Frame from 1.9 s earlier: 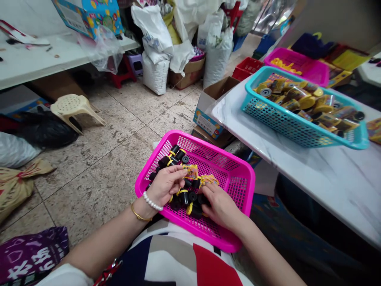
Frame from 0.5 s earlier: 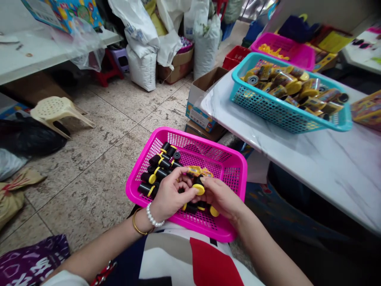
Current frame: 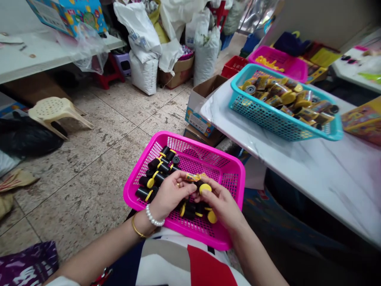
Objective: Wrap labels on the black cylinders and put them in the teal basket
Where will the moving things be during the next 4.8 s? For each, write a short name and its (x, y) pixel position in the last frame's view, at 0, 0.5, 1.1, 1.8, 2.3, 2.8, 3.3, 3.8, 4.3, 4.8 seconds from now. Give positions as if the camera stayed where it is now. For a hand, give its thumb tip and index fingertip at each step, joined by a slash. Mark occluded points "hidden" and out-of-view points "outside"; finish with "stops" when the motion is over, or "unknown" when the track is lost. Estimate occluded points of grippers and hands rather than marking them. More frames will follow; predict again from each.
black cylinder with yellow cap: (204, 188) (235, 171) (233, 159) (234, 151) (231, 112) (234, 111) (234, 113) (232, 126) (228, 144) (260, 124)
yellow printed label sleeve: (190, 178) (190, 176) (189, 182) (210, 139) (221, 116) (222, 115) (223, 117) (229, 120) (237, 124) (246, 128)
left hand: (197, 186)/(192, 179) (190, 176)/(189, 177) (192, 172)/(189, 166) (238, 163)/(241, 145) (230, 121)/(235, 113) (233, 122)/(234, 114) (233, 122)/(234, 114) (192, 174)/(199, 166) (225, 150)/(234, 142) (259, 135)/(259, 123)
right hand: (203, 191)/(198, 178) (245, 173)/(227, 162) (242, 154)/(226, 150) (234, 145)/(225, 148) (236, 109)/(237, 112) (238, 106)/(235, 113) (236, 110)/(238, 114) (215, 181)/(207, 175) (245, 135)/(228, 143) (259, 125)/(257, 123)

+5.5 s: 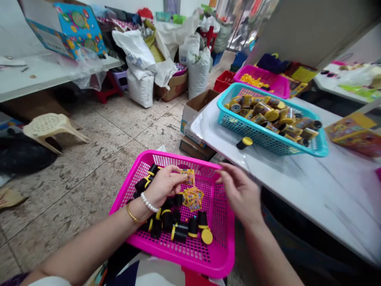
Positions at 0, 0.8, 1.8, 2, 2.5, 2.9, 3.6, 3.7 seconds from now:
black cylinder with yellow cap: (245, 143) (245, 143) (214, 161) (191, 176) (184, 178) (190, 180) (179, 192) (179, 193)
yellow printed label sleeve: (188, 176) (194, 192) (156, 176) (160, 172) (174, 178) (180, 177) (177, 190) (176, 190)
left hand: (189, 174)/(182, 174) (193, 200)/(191, 192) (154, 173)/(158, 176) (157, 170)/(158, 170) (171, 173)/(170, 175) (176, 175)/(177, 178) (186, 199)/(187, 186) (187, 199)/(188, 186)
right hand: (225, 171)/(222, 163) (203, 187)/(199, 192) (216, 163)/(214, 152) (195, 174)/(195, 163) (186, 179)/(190, 171) (187, 183)/(197, 175) (191, 197)/(184, 184) (191, 197)/(184, 184)

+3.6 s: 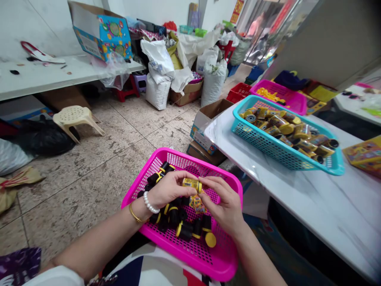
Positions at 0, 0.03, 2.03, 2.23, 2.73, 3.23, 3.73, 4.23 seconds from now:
left hand: (199, 193)/(200, 182) (200, 194)/(201, 183) (201, 252)/(211, 242) (189, 211)/(191, 206) (193, 206)/(193, 202) (196, 200)/(194, 193) (196, 194)/(195, 199) (192, 192)/(192, 194)
right hand: (203, 193)/(198, 179) (204, 193)/(199, 179) (359, 116)/(369, 112) (258, 167)/(255, 160) (205, 206)/(207, 202) (203, 201)/(204, 200) (202, 190)/(200, 198) (204, 191)/(200, 199)

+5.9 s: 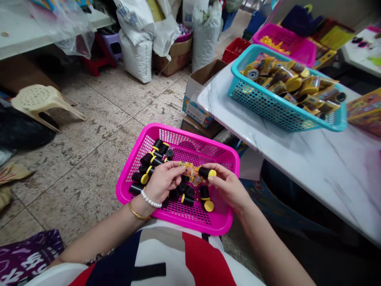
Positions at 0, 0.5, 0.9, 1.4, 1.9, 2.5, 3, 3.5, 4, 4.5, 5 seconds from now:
black cylinder with yellow cap: (207, 173) (199, 170) (198, 173) (200, 171) (191, 174) (196, 177) (193, 180) (288, 131) hidden hidden hidden
yellow printed label sleeve: (189, 168) (187, 167) (188, 170) (191, 169) (188, 173) (192, 175) (192, 179) (286, 130) hidden hidden hidden
black cylinder with yellow cap: hidden hidden hidden hidden hidden hidden hidden (189, 177) (189, 177) (203, 164) hidden
left hand: (187, 167)/(184, 167) (185, 166)/(184, 166) (187, 167)/(186, 170) (191, 171)/(186, 158) (194, 173)/(196, 168) (196, 172)/(194, 174) (196, 170)/(194, 180) (213, 222)/(214, 214) (210, 240)/(208, 239) (181, 179)/(181, 180) (190, 194)/(192, 189)
right hand: (208, 178)/(204, 166) (203, 171)/(200, 165) (201, 173)/(201, 169) (204, 175)/(204, 166) (198, 180)/(198, 170) (201, 182)/(201, 175) (200, 180)/(200, 178) (290, 133)/(294, 125) (228, 147)/(227, 142) (203, 162)/(198, 157) (192, 176)/(193, 177)

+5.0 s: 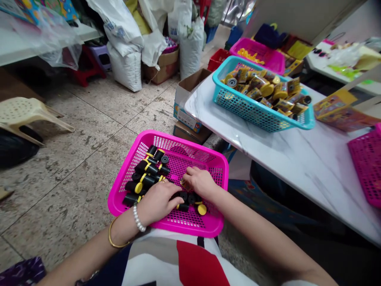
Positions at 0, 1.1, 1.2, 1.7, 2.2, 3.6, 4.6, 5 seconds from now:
yellow printed label sleeve: (185, 182) (182, 174) (181, 174) (180, 174) (174, 172) (184, 171) (181, 180) (181, 179)
left hand: (184, 199)/(185, 194) (174, 170)/(176, 172) (175, 171)/(176, 170) (176, 172)/(176, 175) (172, 168)/(171, 170) (180, 169)/(179, 172) (189, 180)/(188, 176) (186, 182)/(186, 172)
right hand: (186, 181)/(187, 182) (185, 169)/(189, 182) (185, 171)/(188, 183) (183, 174)/(183, 183) (191, 174)/(187, 162) (187, 177)/(193, 167) (192, 187)/(191, 173) (192, 186)/(192, 176)

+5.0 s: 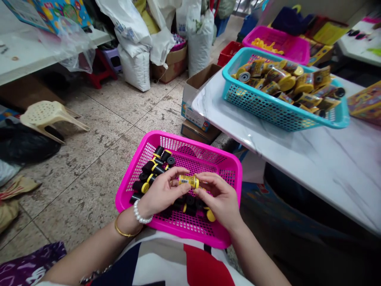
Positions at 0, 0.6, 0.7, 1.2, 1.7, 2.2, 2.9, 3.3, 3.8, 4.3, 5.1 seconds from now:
black cylinder with yellow cap: (191, 182) (191, 180) (191, 180) (191, 190) (189, 188) (188, 191) (193, 193) hidden hidden hidden hidden
yellow printed label sleeve: (187, 181) (188, 180) (188, 180) (189, 189) (188, 187) (187, 190) (192, 192) hidden hidden hidden hidden
left hand: (191, 184)/(192, 174) (194, 184)/(196, 177) (195, 184)/(196, 175) (192, 177)/(190, 188) (187, 170)/(188, 188) (188, 175)/(190, 181) unknown
right hand: (198, 189)/(198, 178) (195, 184)/(197, 179) (197, 180)/(196, 177) (194, 191)/(194, 181) (194, 194)/(192, 190) (197, 200)/(192, 197) (195, 199)/(192, 191) (339, 108)/(367, 92) (198, 178)/(197, 175) (195, 174)/(194, 175) (195, 172)/(195, 182)

